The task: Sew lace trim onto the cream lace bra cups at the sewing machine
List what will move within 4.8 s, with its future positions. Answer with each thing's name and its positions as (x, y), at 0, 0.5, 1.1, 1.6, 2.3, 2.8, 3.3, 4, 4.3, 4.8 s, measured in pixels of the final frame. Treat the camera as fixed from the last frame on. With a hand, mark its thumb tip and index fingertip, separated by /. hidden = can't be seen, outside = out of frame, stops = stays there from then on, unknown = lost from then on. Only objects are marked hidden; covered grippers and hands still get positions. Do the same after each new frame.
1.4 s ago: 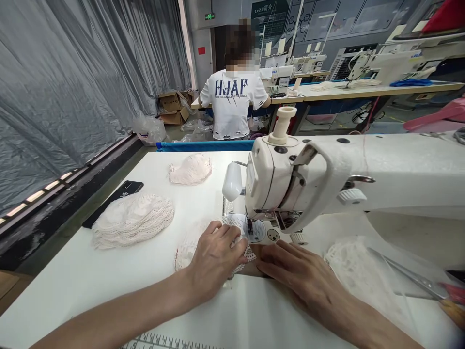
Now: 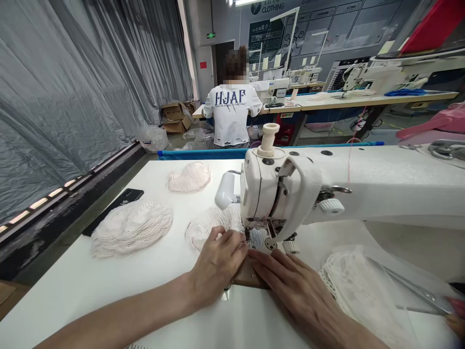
cream lace bra cup: (212, 228) (211, 228) (211, 219) (204, 231) outside hidden hidden hidden hidden hidden
left hand: (240, 246)/(247, 249) (242, 252)/(248, 256) (237, 238)/(244, 241) (217, 254)/(232, 241) outside outside outside outside outside (232, 328)/(248, 304)
right hand: (270, 270)/(251, 266) (269, 273)/(251, 273) (259, 267)/(248, 260) (255, 338)/(264, 343) unknown

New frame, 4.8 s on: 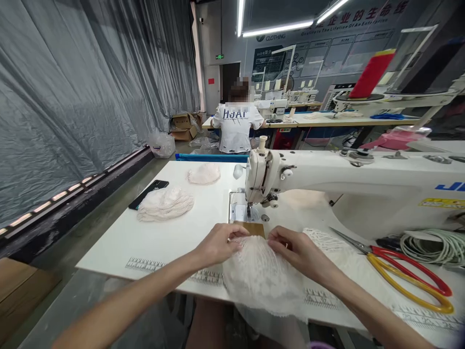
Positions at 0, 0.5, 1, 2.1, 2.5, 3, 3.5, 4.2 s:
cream lace bra cup: (260, 274) (259, 251) (253, 234) (260, 222) (257, 222) (257, 220) (256, 220) (246, 205)
left hand: (242, 250)/(251, 240) (249, 232)/(256, 234) (243, 219)/(249, 226) (256, 230)/(253, 232) (251, 229)/(253, 236) (252, 231)/(255, 237) (255, 237)/(256, 239) (252, 222)/(254, 219)
right hand: (271, 243)/(274, 253) (271, 226)/(266, 229) (261, 227)/(258, 227) (263, 235)/(259, 238) (266, 233)/(260, 239) (267, 235)/(259, 241) (262, 239)/(258, 241) (256, 234)/(252, 218)

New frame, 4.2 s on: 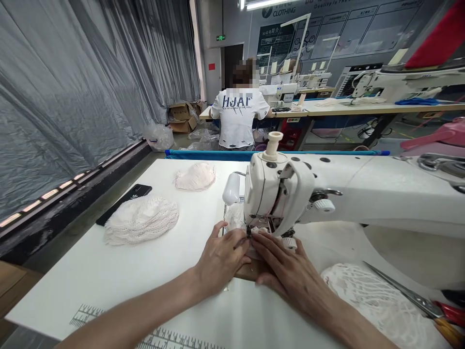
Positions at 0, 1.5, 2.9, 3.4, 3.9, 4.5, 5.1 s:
cream lace bra cup: (243, 225) (230, 246) (222, 294) (214, 295) (216, 293) (214, 293) (223, 257)
left hand: (252, 252)/(254, 245) (217, 272)/(224, 282) (218, 275)/(236, 281) (243, 255)/(249, 247) (238, 248)/(247, 244) (238, 247)/(246, 244) (237, 245)/(242, 246)
right hand: (256, 273)/(251, 244) (254, 288)/(253, 255) (266, 287)/(259, 289) (274, 279)/(261, 278) (271, 274)/(258, 271) (266, 278)/(259, 279) (254, 307)/(254, 270)

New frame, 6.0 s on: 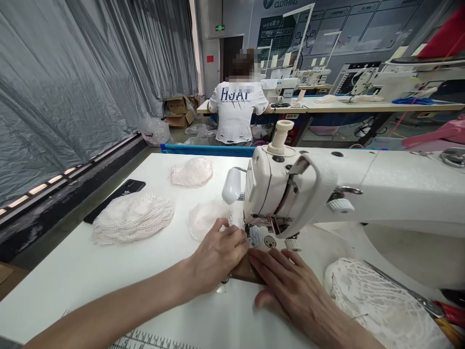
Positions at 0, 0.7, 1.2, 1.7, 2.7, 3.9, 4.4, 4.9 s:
cream lace bra cup: (214, 221) (215, 219) (214, 213) (205, 262) hidden hidden hidden hidden
left hand: (237, 246)/(244, 250) (236, 252)/(244, 254) (235, 239)/(245, 235) (208, 289)/(210, 300) outside (248, 297)/(252, 307) (234, 286)/(248, 300) (232, 289)/(245, 294)
right hand: (252, 299)/(251, 261) (252, 295)/(248, 261) (254, 285)/(248, 257) (231, 306)/(220, 282) unknown

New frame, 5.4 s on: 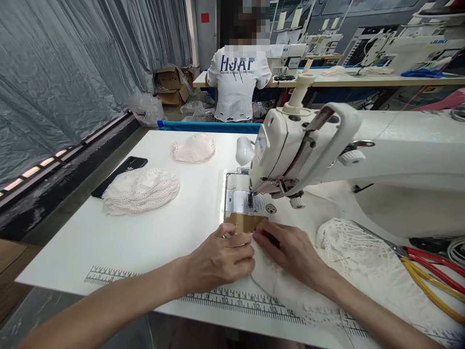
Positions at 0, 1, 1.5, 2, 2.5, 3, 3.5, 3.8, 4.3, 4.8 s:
cream lace bra cup: (285, 277) (279, 266) (278, 266) (278, 264) (275, 256) (271, 229) (269, 218) (271, 218) stops
left hand: (247, 256)/(252, 262) (244, 255)/(244, 260) (242, 253)/(245, 257) (240, 252)/(247, 254) (238, 250)/(247, 252) (247, 234)/(247, 233) (239, 219)/(250, 219) (241, 219)/(251, 217) (248, 222)/(252, 225) (248, 222)/(251, 227)
right hand: (259, 232)/(262, 239) (262, 235)/(259, 242) (259, 226)/(260, 234) (259, 223)/(260, 229) (273, 228)/(263, 224) (268, 217)/(261, 208) (269, 206)/(260, 202) (266, 217)/(260, 207) (271, 235)/(262, 237) (269, 244)/(261, 247)

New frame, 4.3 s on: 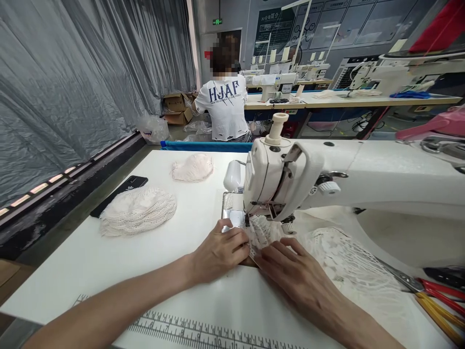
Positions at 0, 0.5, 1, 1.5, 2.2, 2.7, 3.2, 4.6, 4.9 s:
left hand: (243, 247)/(247, 250) (242, 247)/(246, 252) (245, 249)/(252, 249) (243, 250)/(255, 249) (244, 252)/(252, 252) (245, 252)/(249, 254) (241, 249)/(252, 249) (237, 234)/(250, 232) (237, 235)/(250, 232)
right hand: (266, 263)/(257, 265) (264, 273)/(257, 277) (260, 280)/(260, 284) (268, 297)/(277, 290) (274, 306)/(285, 306) (268, 291)/(273, 293) (269, 299)/(274, 296) (255, 286)/(249, 247) (256, 299)/(255, 266)

